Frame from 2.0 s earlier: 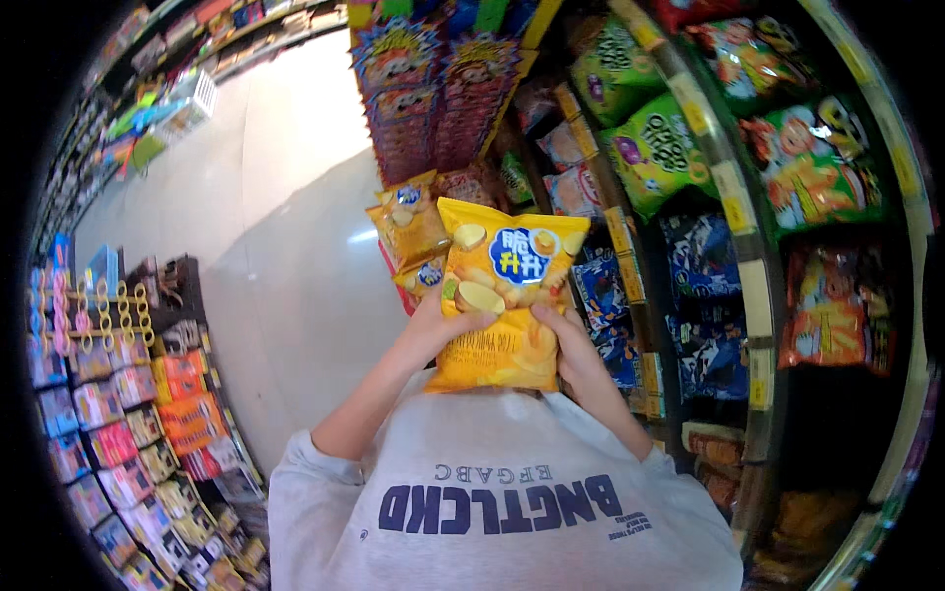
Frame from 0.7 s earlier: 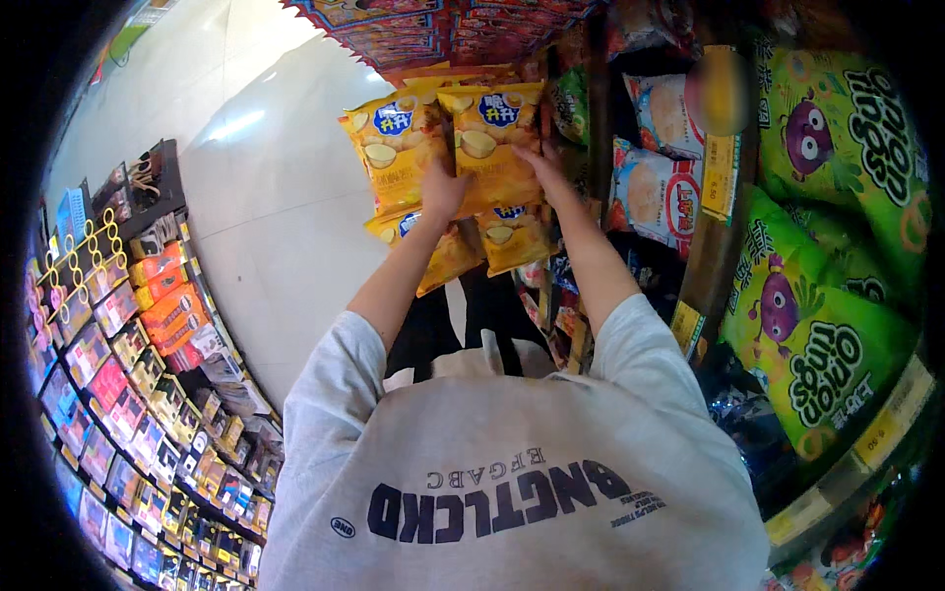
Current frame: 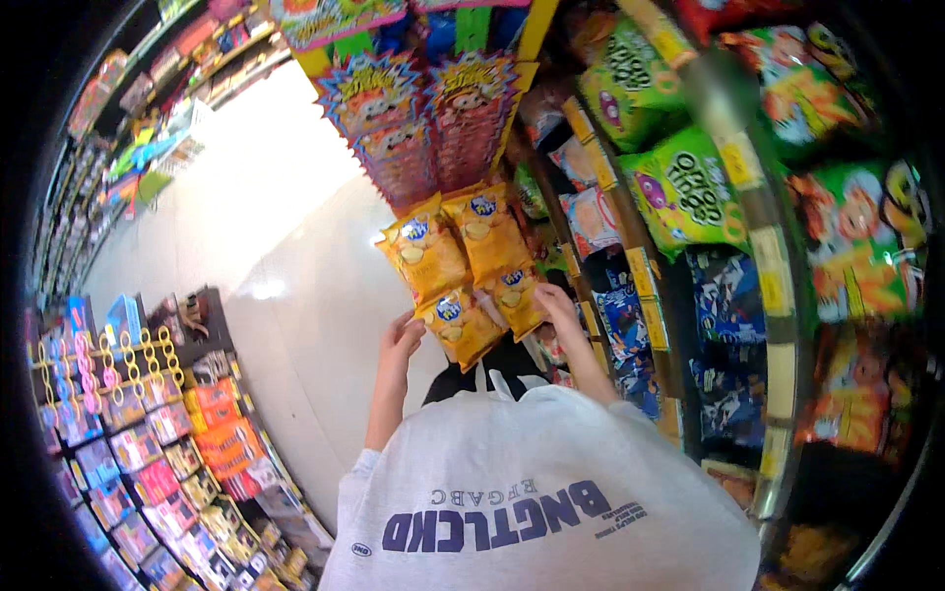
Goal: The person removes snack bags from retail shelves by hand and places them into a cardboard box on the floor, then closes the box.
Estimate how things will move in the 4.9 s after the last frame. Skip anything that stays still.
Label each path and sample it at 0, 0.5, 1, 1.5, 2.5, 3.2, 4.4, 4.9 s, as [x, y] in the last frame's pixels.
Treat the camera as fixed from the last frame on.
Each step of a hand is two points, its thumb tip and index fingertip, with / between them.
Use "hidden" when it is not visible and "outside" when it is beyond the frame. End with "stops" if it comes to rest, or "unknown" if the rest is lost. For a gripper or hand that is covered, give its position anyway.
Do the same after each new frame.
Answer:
yellow potato chip bag: hidden hidden [804, 541] [804, 541] [788, 555] [720, 520] [486, 376] [451, 289]
left hand: [416, 327]/[412, 313] [502, 346]/[506, 324] [672, 510]/[701, 489] [761, 584]/[796, 570] [812, 551]/[816, 520] [683, 556]/[711, 510] [468, 364]/[477, 368] [431, 281]/[433, 283]
right hand: [539, 292]/[537, 288] [586, 361]/[593, 336] [702, 554]/[729, 520] outside/[791, 578] [805, 578]/[809, 555] [687, 558]/[726, 507] [490, 359]/[487, 368] [457, 269]/[463, 273]

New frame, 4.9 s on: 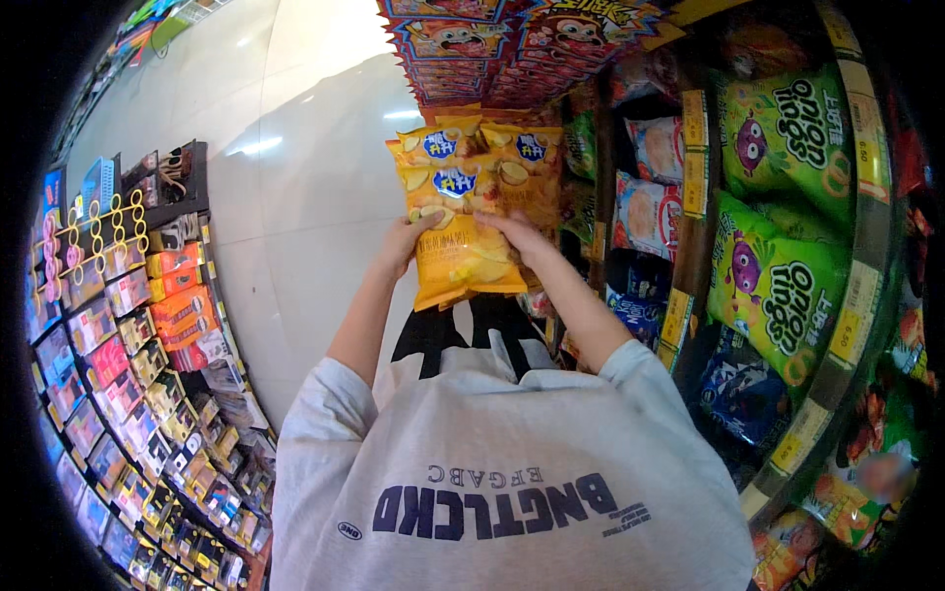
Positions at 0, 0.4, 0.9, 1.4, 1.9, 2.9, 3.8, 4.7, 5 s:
yellow potato chip bag: [431, 151] [431, 151] [431, 151] [431, 151] [431, 151] [431, 151] [431, 151] [444, 175] [433, 176]
yellow potato chip bag: [461, 233] [460, 227] [461, 312] [571, 352] [597, 581] outside outside stops
left hand: [439, 215]/[440, 213] [439, 216]/[438, 207] [439, 309]/[439, 296] [535, 340]/[546, 312] [583, 552]/[610, 545] [705, 582]/[731, 570] [497, 498]/[515, 499] [421, 202]/[414, 197] [427, 208]/[426, 202]
right hand: [475, 214]/[479, 215] [477, 214]/[475, 207] [473, 314]/[472, 294] [562, 378]/[592, 352] [578, 586]/[615, 575] outside [553, 578]/[557, 570] [464, 199]/[485, 185] [447, 202]/[470, 189]

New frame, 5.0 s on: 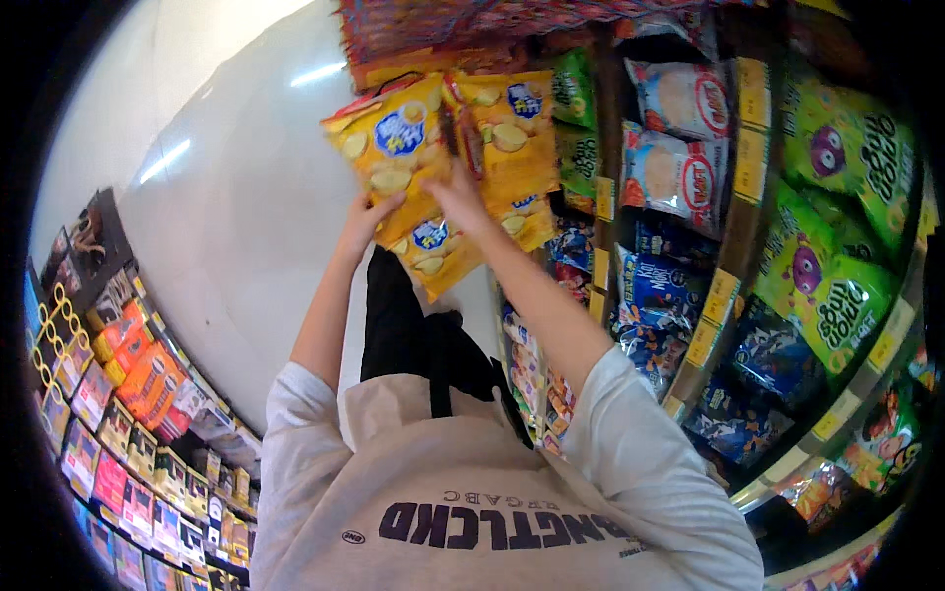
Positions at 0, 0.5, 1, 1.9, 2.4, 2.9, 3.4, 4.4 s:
yellow potato chip bag: [396, 152] [515, 264] [692, 507] [710, 536] [707, 538] [715, 540] stops
left hand: [399, 195]/[391, 185] [438, 296]/[420, 236] [644, 511]/[687, 469] [711, 543]/[726, 522] [696, 526]/[732, 517] [675, 562]/[689, 557] [625, 381]/[629, 357] [500, 172]/[489, 159]
right hand: [420, 181]/[441, 156] [511, 329]/[543, 258] [650, 527]/[691, 489] [706, 546]/[714, 531] [693, 549]/[695, 555] [702, 547]/[715, 553] [666, 448]/[685, 437] [546, 150]/[539, 131]

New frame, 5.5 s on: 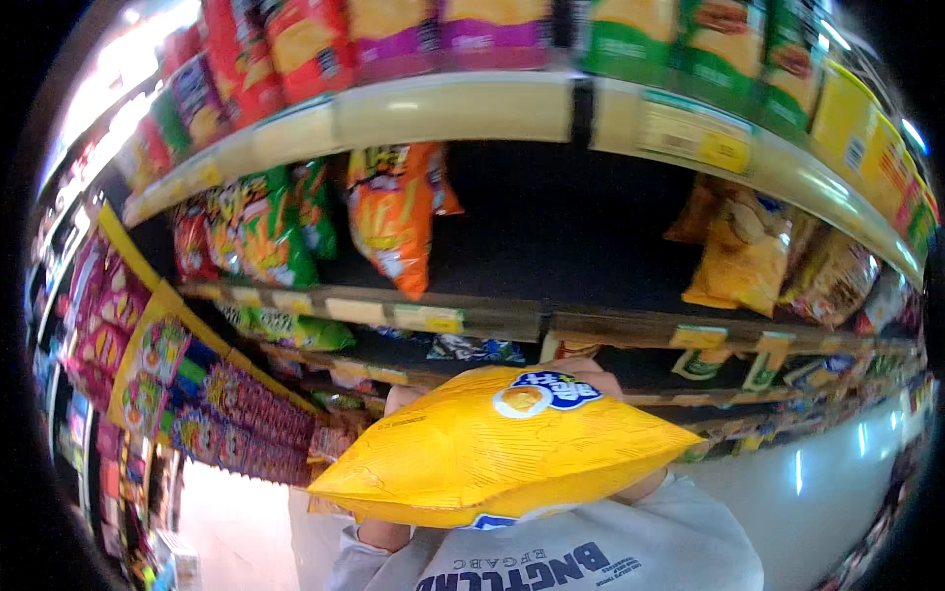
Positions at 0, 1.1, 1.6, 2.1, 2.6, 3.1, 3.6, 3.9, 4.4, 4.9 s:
yellow potato chip bag: [502, 448] [770, 268] [781, 263] [773, 270] stops
yellow potato chip bag: [387, 502] [387, 502] [387, 502] [387, 502] [387, 502] [390, 501] [371, 492] [362, 437] [501, 461] [628, 194]
left hand: [481, 429]/[468, 400] [752, 291]/[734, 252] [740, 323]/[734, 243] [482, 459]/[475, 428] [420, 520]/[419, 525] [407, 504]/[410, 512] [391, 507]/[387, 504] [381, 463]/[358, 443] [473, 405]/[464, 384] [618, 206]/[596, 178]
right hand: [533, 445]/[552, 384] [796, 282]/[800, 261] [810, 304]/[833, 289] [542, 397]/[535, 387] [424, 473]/[419, 463] [407, 494]/[409, 483] [389, 498]/[388, 489] [385, 457]/[384, 426] [550, 411]/[546, 362] [646, 210]/[660, 185]

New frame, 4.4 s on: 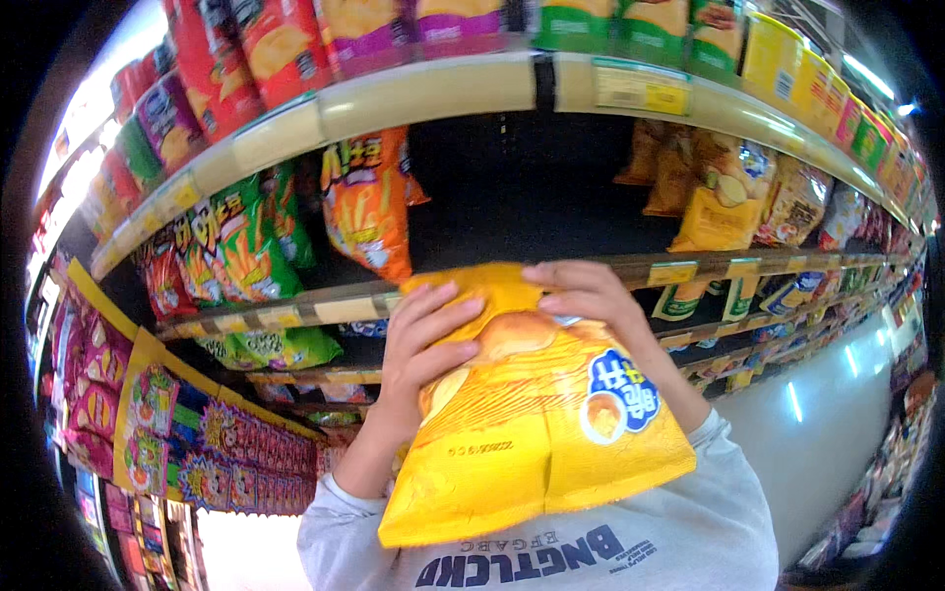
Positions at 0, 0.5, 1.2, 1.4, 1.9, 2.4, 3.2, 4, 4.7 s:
yellow potato chip bag: [524, 402] [578, 154] [585, 159] stops
yellow potato chip bag: [397, 456] [397, 456] [397, 456] [397, 456] [397, 456] [397, 456] [399, 456] [416, 481] [389, 405]
left hand: [481, 363]/[470, 342] [569, 167]/[543, 146] [542, 205]/[512, 166] [395, 295]/[404, 261] [319, 525]/[315, 505] [335, 514]/[337, 503] [423, 471]/[426, 470] [430, 495]/[428, 489] [405, 449]/[398, 421]
right hand: [553, 351]/[542, 301] [595, 167]/[604, 143] [579, 187]/[604, 139] [494, 292]/[493, 268] [381, 561]/[371, 578] [308, 535]/[290, 540] [408, 457]/[395, 449] [437, 483]/[440, 467] [408, 437]/[428, 392]

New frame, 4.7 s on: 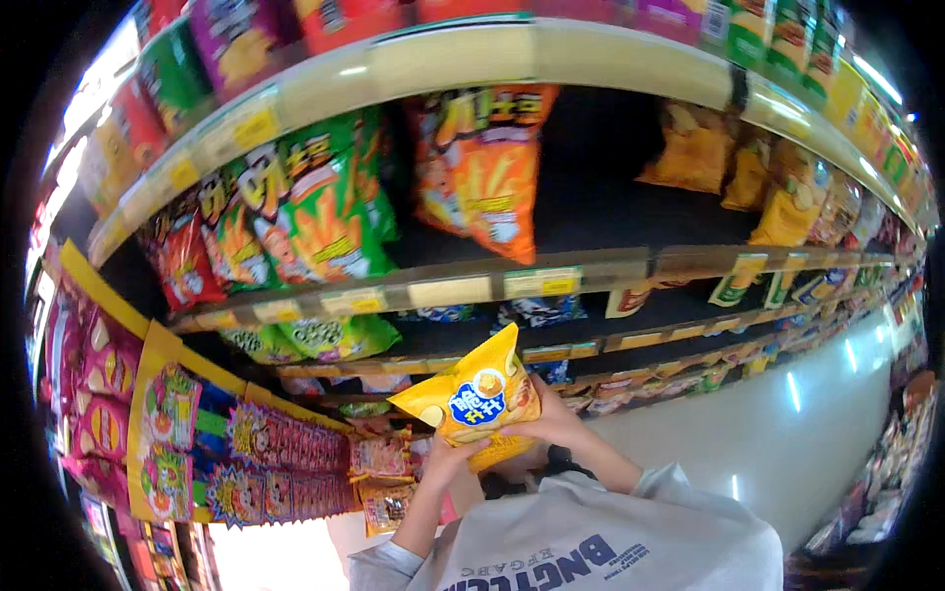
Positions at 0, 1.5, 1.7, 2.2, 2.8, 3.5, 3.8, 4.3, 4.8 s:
yellow potato chip bag: [472, 399] [722, 188] stops
Oishi prawn cracker bag with egg picture: [387, 507] [387, 507] [387, 507] [387, 507] [391, 515] [462, 517] [392, 467] [535, 322] [643, 194]
left hand: [488, 445]/[474, 414] [684, 229]/[647, 166] [617, 300]/[603, 259] [425, 462]/[410, 455] [410, 526]/[419, 534] [466, 530]/[468, 525] [413, 492]/[395, 481] [530, 384]/[480, 339] [623, 163]/[584, 156]
right hand: [503, 432]/[515, 382] [745, 248]/[754, 227] [660, 311]/[656, 299] [455, 459]/[446, 458] [408, 502]/[402, 492] [488, 504]/[482, 490] [436, 470]/[419, 427] [599, 368]/[601, 313] [695, 196]/[681, 189]

